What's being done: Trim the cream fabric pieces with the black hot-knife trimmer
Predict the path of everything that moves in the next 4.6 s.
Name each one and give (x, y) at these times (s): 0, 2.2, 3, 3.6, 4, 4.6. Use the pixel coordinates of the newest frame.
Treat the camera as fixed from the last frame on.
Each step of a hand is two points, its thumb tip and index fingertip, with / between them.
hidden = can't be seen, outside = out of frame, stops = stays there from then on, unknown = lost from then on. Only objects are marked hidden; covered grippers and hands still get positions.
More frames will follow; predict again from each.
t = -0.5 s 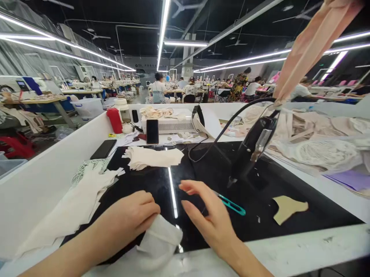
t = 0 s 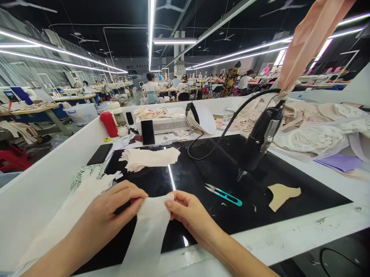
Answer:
cream fabric piece: (147, 237) (142, 159) (147, 158) (150, 157) stops
right hand: (165, 201)/(164, 205) (163, 157)/(162, 161) (168, 165)/(159, 161) (166, 167)/(158, 166) (165, 169)/(158, 170) (165, 171)/(158, 174)

